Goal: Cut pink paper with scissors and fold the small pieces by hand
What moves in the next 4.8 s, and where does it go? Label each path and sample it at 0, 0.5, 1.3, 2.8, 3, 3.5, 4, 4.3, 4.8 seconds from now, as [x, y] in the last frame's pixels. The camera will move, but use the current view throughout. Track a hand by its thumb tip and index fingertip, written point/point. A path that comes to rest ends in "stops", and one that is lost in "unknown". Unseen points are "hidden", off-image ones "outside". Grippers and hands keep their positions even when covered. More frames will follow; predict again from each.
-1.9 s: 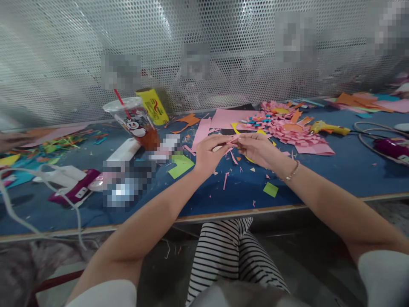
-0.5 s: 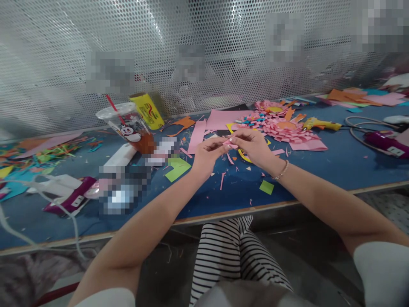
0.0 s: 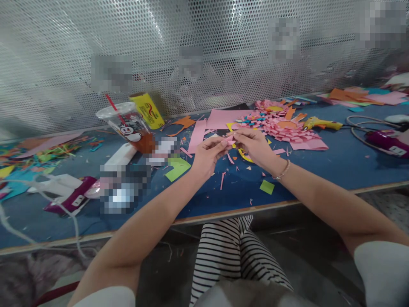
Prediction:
small pink paper piece: [230, 139] [225, 140] [228, 142] [228, 147] [229, 147] [227, 147] [227, 146] [228, 145] [223, 143]
right hand: [234, 135]/[230, 137] [229, 143]/[224, 137] [231, 141]/[228, 133] [230, 140]/[229, 145] [230, 141]/[230, 146] [228, 142]/[229, 146] [229, 143]/[230, 145] [230, 141]/[230, 143] [229, 145]/[223, 145]

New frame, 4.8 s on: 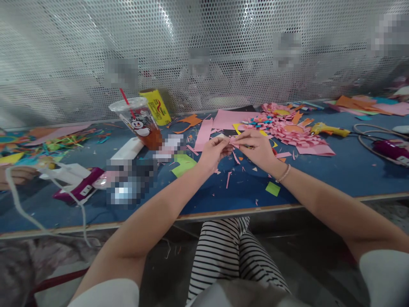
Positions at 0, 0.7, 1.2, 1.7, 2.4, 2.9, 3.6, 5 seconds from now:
small pink paper piece: [231, 142] [235, 146] [237, 146] [235, 145] [224, 140] [221, 137] [224, 138] [226, 139]
yellow-handled scissors: [251, 157] [251, 157] [251, 157] [251, 157] [249, 144] [243, 143] stops
left hand: [231, 138]/[230, 142] [238, 147]/[233, 144] [236, 145]/[235, 148] [236, 145]/[233, 147] [223, 134]/[223, 137] [221, 131]/[220, 134] [223, 132]/[223, 136] [226, 133]/[224, 138]
right hand: [237, 145]/[231, 144] [236, 142]/[238, 143] [242, 136]/[241, 144] [245, 139]/[248, 145] [251, 144]/[258, 140] [242, 151]/[241, 151] [240, 151]/[247, 156] [244, 154]/[247, 157]

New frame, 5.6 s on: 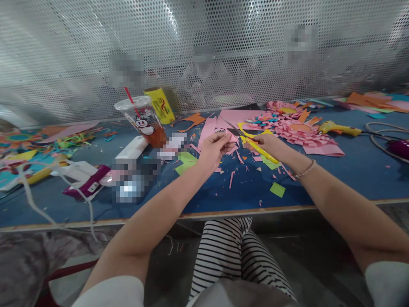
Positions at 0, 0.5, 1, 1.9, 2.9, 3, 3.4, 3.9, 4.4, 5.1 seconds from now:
small pink paper piece: [231, 138] [232, 138] [236, 140] [236, 141] [237, 140] [235, 141] [238, 144] stops
yellow-handled scissors: [249, 141] [253, 147] [256, 154] stops
left hand: [232, 134]/[231, 137] [235, 140]/[232, 140] [238, 142]/[236, 141] [239, 143]/[234, 143] [238, 141]/[236, 140] [236, 140]/[235, 139] [240, 142]/[238, 141] stops
right hand: [244, 144]/[252, 151] [249, 140]/[249, 140] [239, 147]/[241, 149] [240, 143]/[241, 141] [238, 145]/[238, 148] [237, 147]/[236, 149] [243, 140]/[240, 139] [244, 141]/[240, 140] [246, 144]/[238, 145] [248, 148]/[238, 148]

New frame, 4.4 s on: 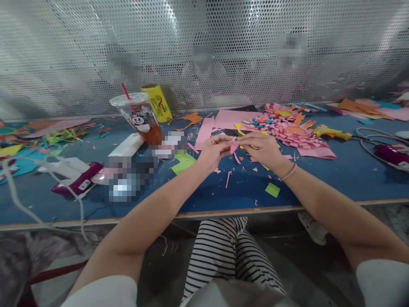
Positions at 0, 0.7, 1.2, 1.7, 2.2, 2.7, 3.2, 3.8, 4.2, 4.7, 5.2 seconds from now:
left hand: [234, 143]/[232, 140] [235, 143]/[233, 141] [237, 143]/[233, 140] [236, 144]/[234, 142] [232, 140]/[232, 138] [233, 139]/[232, 138] [236, 141]/[234, 138] [237, 142]/[236, 139] [239, 144]/[235, 142] [242, 145]/[237, 145] [242, 146]/[239, 143]

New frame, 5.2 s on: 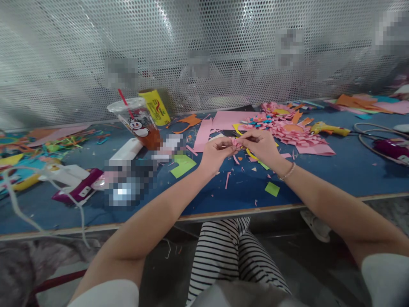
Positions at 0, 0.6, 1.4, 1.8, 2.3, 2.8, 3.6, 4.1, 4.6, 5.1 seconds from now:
left hand: [240, 147]/[237, 144] [237, 146]/[236, 144] [238, 145]/[236, 142] [237, 144]/[233, 141] [234, 144]/[230, 142] [233, 143]/[232, 140] [232, 142]/[231, 142] [233, 141]/[231, 142] [236, 143]/[233, 145] [234, 147]/[233, 144]

